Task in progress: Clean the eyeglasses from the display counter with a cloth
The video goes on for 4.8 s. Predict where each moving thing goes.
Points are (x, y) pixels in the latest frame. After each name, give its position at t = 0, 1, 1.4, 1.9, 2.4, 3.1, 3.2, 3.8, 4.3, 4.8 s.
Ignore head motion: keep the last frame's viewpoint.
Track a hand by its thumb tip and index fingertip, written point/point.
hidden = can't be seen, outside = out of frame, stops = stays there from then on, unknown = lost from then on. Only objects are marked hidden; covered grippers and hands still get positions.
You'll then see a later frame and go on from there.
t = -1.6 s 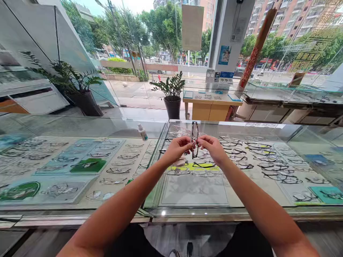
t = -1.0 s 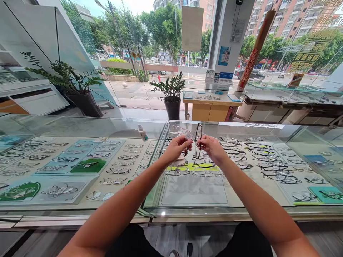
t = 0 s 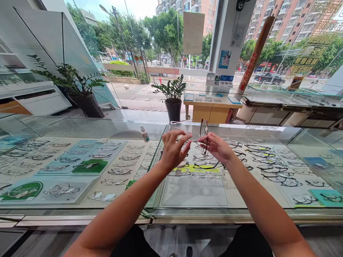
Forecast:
dark-framed eyeglasses: (204, 138) (211, 134) (225, 129) (225, 129) (213, 133) (199, 144) (198, 144) (203, 140) (205, 138) (206, 137)
small spray bottle: (145, 135) (145, 135) (144, 134) (143, 133) (171, 137) (181, 144) (182, 145) (191, 150) (150, 127) (149, 134)
left hand: (189, 140)/(191, 136) (199, 150)/(197, 149) (158, 125)/(155, 123) (150, 132)/(145, 130) (165, 122)/(174, 143) (185, 135)/(184, 149) (187, 136)/(185, 150) (196, 148)/(186, 156) (156, 128)/(154, 127) (153, 130)/(141, 127)
right hand: (207, 135)/(208, 138) (213, 132)/(211, 136) (227, 126)/(225, 129) (226, 126)/(224, 129) (211, 133)/(210, 135) (195, 145)/(196, 149) (194, 146)/(195, 150) (201, 139)/(200, 143) (204, 137)/(204, 140) (206, 135)/(205, 139)

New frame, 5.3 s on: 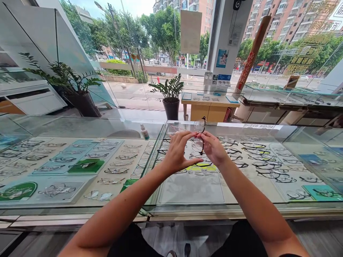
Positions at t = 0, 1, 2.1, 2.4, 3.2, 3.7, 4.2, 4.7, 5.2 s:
dark-framed eyeglasses: (201, 136) (192, 133) (193, 134) (193, 134) (200, 140) (201, 142) (201, 141) (207, 134) (207, 134)
left hand: (204, 161)/(198, 135) (198, 151)/(189, 135) (199, 153)/(189, 139) (199, 153)/(190, 139) (204, 161)/(196, 143) (203, 162)/(199, 144) (202, 161)/(199, 142) (175, 131)/(177, 135) (178, 158)/(175, 157)
right hand: (200, 134)/(199, 136) (203, 133)/(202, 133) (207, 139)/(212, 144) (207, 141)/(208, 144) (202, 140)/(202, 141) (201, 142)/(200, 143) (200, 141)/(199, 142) (204, 135)/(205, 135) (205, 133)/(207, 135)

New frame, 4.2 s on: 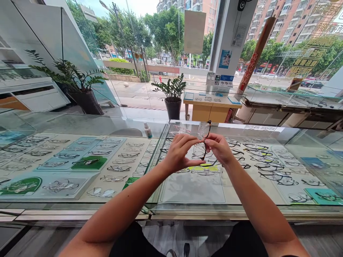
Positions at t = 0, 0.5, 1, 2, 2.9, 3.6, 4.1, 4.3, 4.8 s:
dark-framed eyeglasses: (205, 141) (210, 133) (211, 133) (210, 134) (206, 137) (208, 135) (202, 144) (204, 140) (205, 136)
beige cleaning cloth: hidden (176, 160) (177, 160) (182, 147) (191, 138) (192, 142) (190, 155) (191, 153) (195, 146)
left hand: (205, 160)/(202, 141) (178, 130)/(180, 135) (181, 157)/(177, 156) (183, 136)/(183, 140) (186, 130)/(185, 131) (189, 135)/(189, 139) (194, 150)/(195, 152) (195, 152)/(199, 146) (196, 137)/(191, 137)
right hand: (203, 141)/(203, 142) (208, 134)/(208, 134) (209, 133)/(211, 135) (209, 134)/(211, 135) (204, 137)/(205, 139) (206, 135)/(207, 137) (199, 146)/(202, 148) (203, 140)/(203, 142) (203, 135)/(202, 137)

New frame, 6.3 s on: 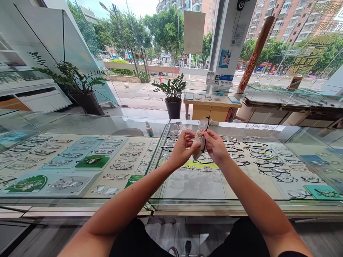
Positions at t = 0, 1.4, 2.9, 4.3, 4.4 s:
left hand: (202, 144)/(193, 138) (201, 142)/(198, 149) (196, 137)/(200, 139) (199, 140)/(202, 148) (199, 141)/(202, 148)

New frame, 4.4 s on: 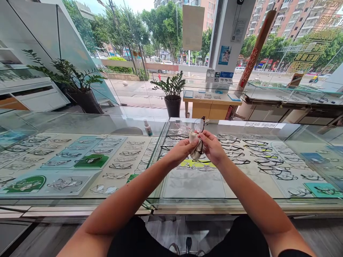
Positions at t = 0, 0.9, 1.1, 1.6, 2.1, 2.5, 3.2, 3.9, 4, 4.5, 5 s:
dark-framed eyeglasses: (200, 135) (201, 134) (204, 132) (203, 133) (201, 134) (200, 133) (191, 129) (197, 132) (197, 133) (205, 132) (200, 136)
beige cleaning cloth: (195, 146) (195, 144) (195, 142) (197, 144) (196, 145) (195, 146) (187, 137) (189, 138) (189, 138) (197, 146) (190, 133)
left hand: (199, 140)/(202, 147) (192, 133)/(203, 140) (192, 130)/(199, 134) (197, 136)/(200, 140) (198, 139)/(199, 146) (203, 146)/(202, 145) (193, 133)/(193, 134) (193, 132)/(193, 140) (194, 133)/(196, 142) (198, 139)/(200, 145) (186, 127)/(190, 128)

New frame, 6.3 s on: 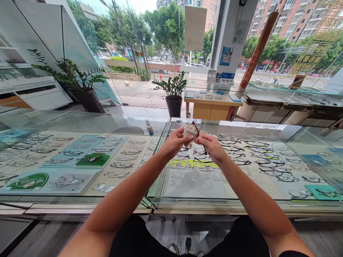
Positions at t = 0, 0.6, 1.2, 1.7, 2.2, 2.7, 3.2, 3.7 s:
dark-framed eyeglasses: (199, 137) (198, 138) (195, 141) (196, 139) (198, 138) (195, 141) (206, 132) (208, 131)
beige cleaning cloth: (190, 133) (189, 134) (187, 136) (187, 136) (187, 136) (188, 135) (195, 141) (191, 139)
left hand: (196, 137)/(196, 130) (196, 134)/(195, 132) (195, 132)/(191, 136) (190, 128)/(191, 134) unknown
right hand: (197, 138)/(195, 144) (196, 138)/(195, 144) (192, 143)/(191, 149) (194, 140)/(194, 148) (197, 138)/(197, 145) (194, 142)/(192, 148) (206, 131)/(204, 135) (208, 129)/(207, 134)

